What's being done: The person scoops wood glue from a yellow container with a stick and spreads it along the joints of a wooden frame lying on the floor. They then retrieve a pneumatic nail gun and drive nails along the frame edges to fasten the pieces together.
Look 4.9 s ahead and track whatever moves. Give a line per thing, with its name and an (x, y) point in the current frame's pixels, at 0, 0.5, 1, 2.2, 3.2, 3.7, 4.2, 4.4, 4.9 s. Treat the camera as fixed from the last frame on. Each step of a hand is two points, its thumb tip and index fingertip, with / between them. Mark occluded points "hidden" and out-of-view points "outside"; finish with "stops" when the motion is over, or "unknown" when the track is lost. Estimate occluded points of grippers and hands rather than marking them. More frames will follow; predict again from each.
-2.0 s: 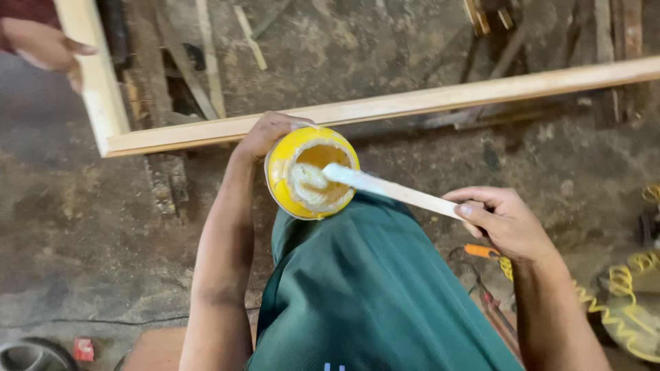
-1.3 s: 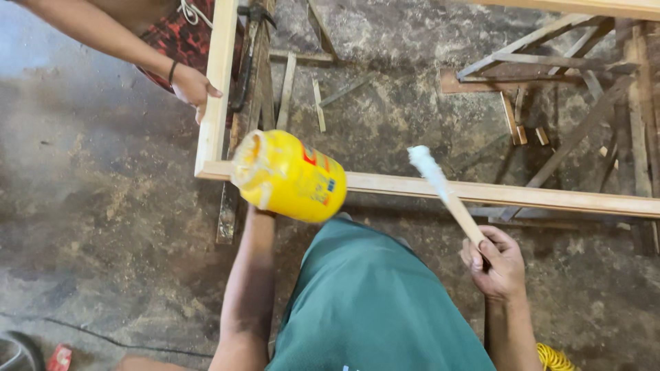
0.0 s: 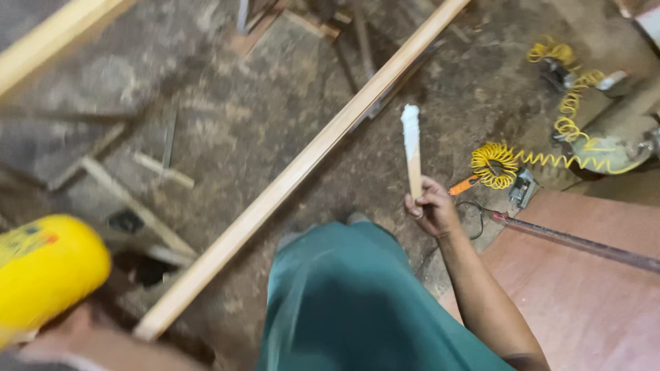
yellow glue container: (46, 274) (5, 248) hidden hidden hidden hidden hidden hidden hidden
flat wooden glue stick: (412, 153) (428, 151) (455, 124) outside outside outside outside (498, 2) (494, 12)
left hand: outside/(3, 286) (271, 186)/(260, 167) (320, 145)/(307, 126) (403, 75)/(395, 52) (414, 73)/(407, 49) (415, 71)/(409, 46) (415, 69)/(410, 43) (419, 66)/(412, 41) (422, 64)/(418, 37)
right hand: (420, 200)/(413, 185) (426, 188)/(419, 182) (456, 147)/(447, 147) (523, 8)/outside (528, 5)/outside outside (525, 2)/outside (518, 15)/outside (513, 25)/(510, 7)

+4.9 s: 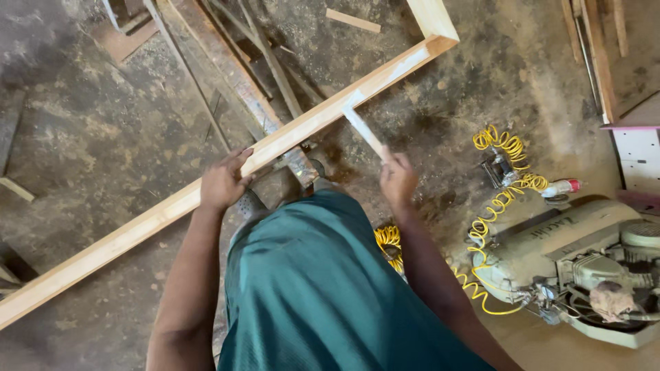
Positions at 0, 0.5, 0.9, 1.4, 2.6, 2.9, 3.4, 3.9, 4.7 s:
flat wooden glue stick: (366, 133) (352, 141) (325, 155) (315, 161) (243, 209) (226, 210) (261, 188) (244, 197) (110, 279)
left hand: (255, 177)/(254, 145) (262, 174)/(259, 144) (229, 194)/(219, 161) (199, 211)/(188, 185) (133, 244)/(111, 220) (133, 243)/(112, 220) (128, 248)/(110, 224) (124, 247)/(98, 220) outside
right hand: (384, 156)/(385, 134) (370, 160)/(368, 141) (339, 176)/(336, 157) (326, 189)/(323, 175) (264, 235)/(261, 220) (240, 233)/(237, 223) (271, 212)/(269, 196) (257, 219)/(256, 203) (120, 298)/(125, 300)

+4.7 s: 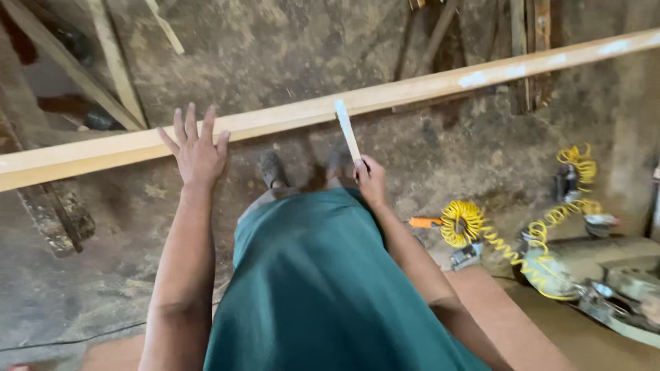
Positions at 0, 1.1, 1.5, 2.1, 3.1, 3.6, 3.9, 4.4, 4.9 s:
flat wooden glue stick: (349, 132) (339, 132) (376, 129) (368, 114) (405, 132) (371, 111) (321, 125) (185, 151) (177, 167)
left hand: (229, 129)/(213, 101) (229, 131)/(212, 104) (226, 131)/(208, 104) (224, 133)/(207, 106) (233, 135)/(224, 107) (228, 130)/(225, 106) (226, 133)/(226, 106) (10, 164)/outside (12, 167)/outside
right hand: (354, 152)/(349, 158) (351, 162)/(353, 142) (380, 151)/(370, 150) (366, 148)/(374, 129) (395, 143)/(395, 136) (365, 123)/(361, 118) (318, 149)/(316, 146) (201, 178)/(200, 159) (194, 195)/(192, 173)

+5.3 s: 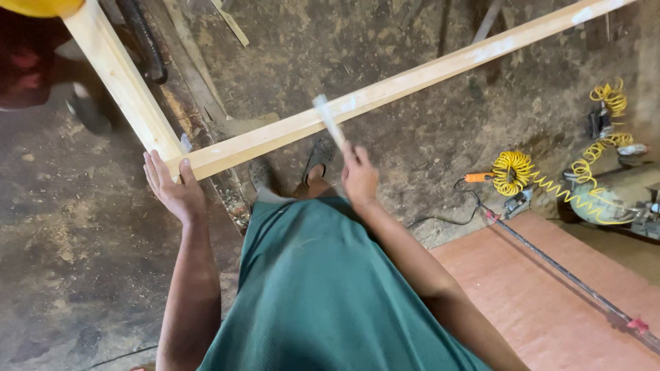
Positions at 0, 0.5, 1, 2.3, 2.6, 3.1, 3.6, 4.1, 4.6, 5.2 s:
yellow glue container: (41, 6) (41, 6) (41, 6) outside outside outside outside outside outside hidden
flat wooden glue stick: (331, 123) (300, 147) (204, 28) hidden hidden hidden outside (300, 90) (265, 158) (213, 156)
left hand: (185, 159)/(149, 147) (186, 156)/(150, 142) (139, 124)/(82, 109) outside outside outside outside outside outside (160, 159)/(158, 152)
right hand: (348, 157)/(345, 136) (318, 175)/(313, 156) (277, 69)/(260, 54) outside outside outside outside (320, 136)/(322, 131) (291, 168)/(293, 166) (253, 162)/(252, 152)

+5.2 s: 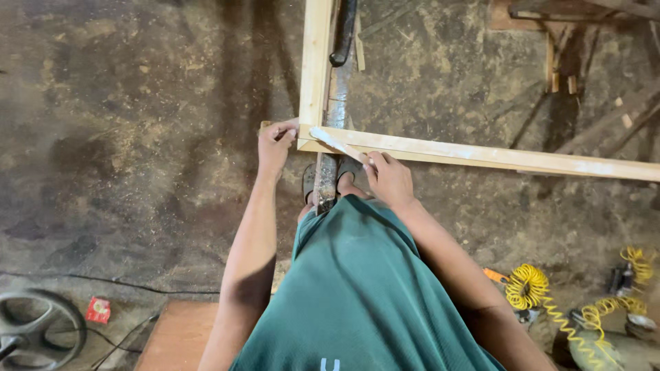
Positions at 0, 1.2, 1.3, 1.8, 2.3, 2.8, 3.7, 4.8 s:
flat wooden glue stick: (338, 145) (331, 153) (325, 152) (330, 147) (326, 111) (300, 118) (305, 115) (386, 168)
left hand: (296, 127)/(298, 122) (281, 134)/(286, 132) (278, 139)/(284, 137) (290, 150)/(294, 147) (315, 135)/(284, 125) (316, 127)/(293, 121) (302, 134)/(287, 122) (275, 144)/(285, 147)
right hand: (367, 166)/(370, 158) (346, 174)/(353, 170) (342, 173)/(348, 168) (349, 167)/(355, 161) (359, 108)/(359, 108) (319, 87)/(326, 89) (355, 101)/(351, 102) (394, 184)/(396, 184)

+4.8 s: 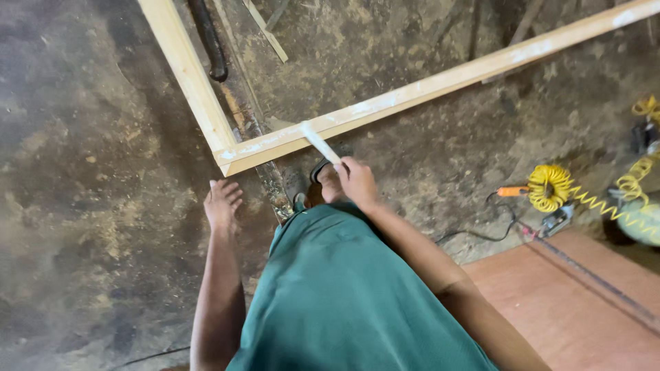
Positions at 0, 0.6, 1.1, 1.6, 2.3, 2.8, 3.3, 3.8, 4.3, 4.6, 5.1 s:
flat wooden glue stick: (322, 145) (426, 111) (425, 116) (431, 121) (459, 94) (475, 109) (482, 80) (496, 78) (502, 88) (556, 49) (573, 52)
left hand: (210, 173)/(225, 170) (218, 174)/(233, 175) (225, 176)/(238, 178) (242, 196)/(251, 199) (269, 205)/(264, 210) (328, 157)/(323, 148) (425, 107)/(426, 74) (452, 82)/(453, 63) (440, 92)/(440, 74) (443, 89)/(442, 75) (438, 90)/(434, 80)
right hand: (336, 157)/(339, 155) (422, 131)/(428, 120) (423, 143)/(436, 124) (433, 146)/(440, 132) (455, 113)/(463, 101) (476, 124)/(465, 132) (483, 93)/(475, 97) (503, 90)/(494, 87) (504, 102)/(500, 102) (553, 58)/(548, 57) (570, 65)/(563, 63)

